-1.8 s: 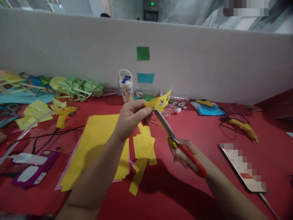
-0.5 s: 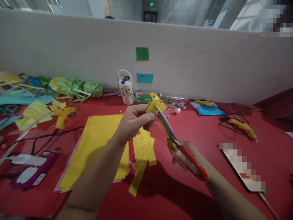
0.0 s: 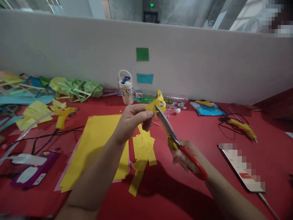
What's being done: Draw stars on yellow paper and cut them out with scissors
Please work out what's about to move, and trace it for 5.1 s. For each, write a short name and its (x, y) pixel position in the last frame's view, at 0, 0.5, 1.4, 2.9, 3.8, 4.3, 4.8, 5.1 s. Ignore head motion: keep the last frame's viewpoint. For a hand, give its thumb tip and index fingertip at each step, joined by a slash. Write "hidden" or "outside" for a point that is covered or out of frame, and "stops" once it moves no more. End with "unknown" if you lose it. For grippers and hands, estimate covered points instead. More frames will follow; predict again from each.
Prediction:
yellow paper strip with star-shaped holes: (158, 103) (167, 114) (169, 116) (158, 117) (155, 119) stops
left hand: (153, 113)/(151, 125) (149, 108)/(149, 114) (151, 111)/(149, 118) (152, 113)/(150, 121) (149, 113)/(146, 122) (149, 114)/(145, 122) (149, 113)/(146, 122) (148, 111)/(145, 115)

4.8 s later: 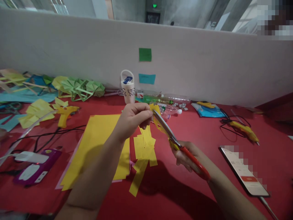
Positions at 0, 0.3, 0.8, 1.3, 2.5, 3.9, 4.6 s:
yellow paper strip with star-shaped holes: (157, 120) (157, 121) (168, 113) (167, 111) (165, 115) (156, 107) (153, 109)
left hand: (151, 113)/(148, 122) (151, 112)/(148, 116) (157, 115)/(153, 118) (156, 115)/(151, 118) (154, 111)/(153, 111) (157, 112)/(155, 118) (153, 114)/(150, 121)

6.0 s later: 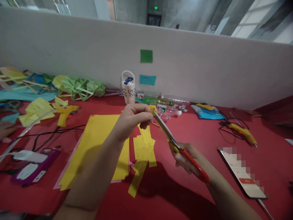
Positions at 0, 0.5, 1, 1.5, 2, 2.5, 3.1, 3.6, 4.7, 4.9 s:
red and yellow handled scissors: (177, 147) (177, 146) (178, 146) (178, 147) (178, 147) (178, 148) (178, 147) (185, 135) (207, 119) (206, 119)
yellow paper strip with star-shaped holes: (153, 110) (153, 110) (156, 110) (161, 123) (162, 123) (163, 122) (162, 123) (165, 125) (201, 130) (202, 132)
left hand: (151, 116)/(147, 123) (152, 116)/(148, 123) (152, 115)/(150, 124) (157, 118)/(152, 128) (157, 119)/(152, 129) (157, 118)/(152, 127) (158, 117)/(156, 127) (161, 118)/(158, 126) (170, 137)/(166, 141) (170, 140)/(168, 144)
right hand: (168, 154)/(179, 159) (167, 154)/(179, 158) (168, 152)/(180, 159) (170, 155)/(179, 161) (171, 154)/(178, 161) (171, 153)/(178, 160) (167, 152)/(176, 158) (178, 140)/(178, 149) (192, 126)/(195, 130) (192, 126)/(195, 129)

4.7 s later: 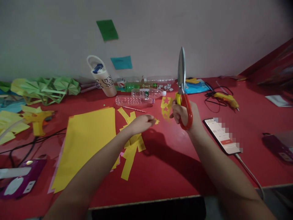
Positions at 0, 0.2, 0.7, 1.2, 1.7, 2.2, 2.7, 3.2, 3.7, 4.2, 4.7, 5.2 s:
red and yellow handled scissors: (183, 95) (181, 94) (184, 91) (173, 103) (159, 110) (164, 110) (160, 118) (157, 111) (175, 101) (189, 92) (171, 104) (150, 126)
yellow paper strip with star-shaped holes: (166, 108) (166, 110) (169, 108) (157, 106) (152, 116) (153, 113) stops
yellow paper strip with drawn stars: hidden hidden hidden hidden hidden (138, 135) (139, 139) (146, 140) (153, 113) (150, 106) (141, 113) (96, 97)
small yellow paper star: (157, 122) (157, 122) (157, 121) (159, 128) (159, 128) (159, 128) (159, 128) (159, 128) (159, 128) (159, 128) (159, 128) hidden
left hand: (154, 120)/(151, 126) (157, 123)/(155, 127) (155, 121)/(155, 120) (145, 123)/(147, 120) (132, 122)/(135, 121) (134, 143)/(135, 135) (139, 133)/(137, 131) (150, 129)/(150, 115) (156, 117)/(152, 122) (140, 106)/(141, 108) (150, 113)/(150, 126) (117, 95)/(121, 104)
right hand: (170, 105)/(173, 109) (169, 106)/(172, 108) (171, 101)/(176, 105) (167, 105)/(169, 107) (159, 114)/(162, 115) (161, 115)/(164, 117) (155, 123)/(160, 125) (152, 124)/(154, 124) (162, 114)/(163, 115) (167, 106)/(171, 111) (154, 113)/(160, 118) (142, 141)/(150, 136)

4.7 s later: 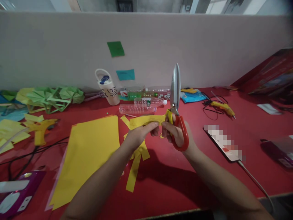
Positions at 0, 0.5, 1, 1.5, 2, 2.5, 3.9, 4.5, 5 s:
red and yellow handled scissors: (175, 112) (157, 133) (159, 131) (159, 130) (159, 131) (160, 130) (160, 130) (160, 130) (157, 133)
yellow paper strip with drawn stars: (147, 121) (109, 107) (113, 109) (117, 110) (117, 110) (116, 110) (116, 110) (119, 113) (124, 118)
left hand: (156, 121)/(156, 133) (128, 105)/(131, 113) (132, 106)/(136, 115) (134, 107)/(139, 119) (134, 107)/(136, 121) (133, 108)/(136, 122) (133, 108)/(136, 122) (131, 105)/(132, 116) (136, 107)/(138, 119)
right hand: (160, 121)/(165, 126) (151, 148)/(156, 143) (151, 146)/(160, 144) (152, 146)/(160, 145) (151, 143)/(160, 144) (152, 140)/(161, 144) (151, 140)/(164, 145) (155, 139)/(162, 144) (153, 142)/(157, 147)

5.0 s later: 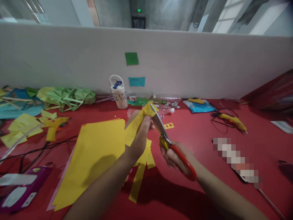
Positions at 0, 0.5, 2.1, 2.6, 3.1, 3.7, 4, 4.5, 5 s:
yellow paper strip with drawn stars: (138, 123) (139, 129) (138, 127) (127, 114) (126, 103) (127, 94) stops
left hand: (150, 112)/(151, 124) (149, 116)/(148, 126) (147, 118)/(154, 121) (140, 114)/(144, 120) (143, 112)/(145, 115) (138, 110)/(141, 115) (138, 111)/(142, 114) (138, 112)/(142, 112) (139, 112)/(142, 112)
right hand: (165, 149)/(166, 155) (163, 155)/(163, 158) (158, 153)/(165, 159) (158, 149)/(168, 157) (157, 149)/(168, 156) (159, 154)/(167, 158) (159, 155)/(169, 158) (159, 156)/(169, 159) (161, 154)/(169, 159)

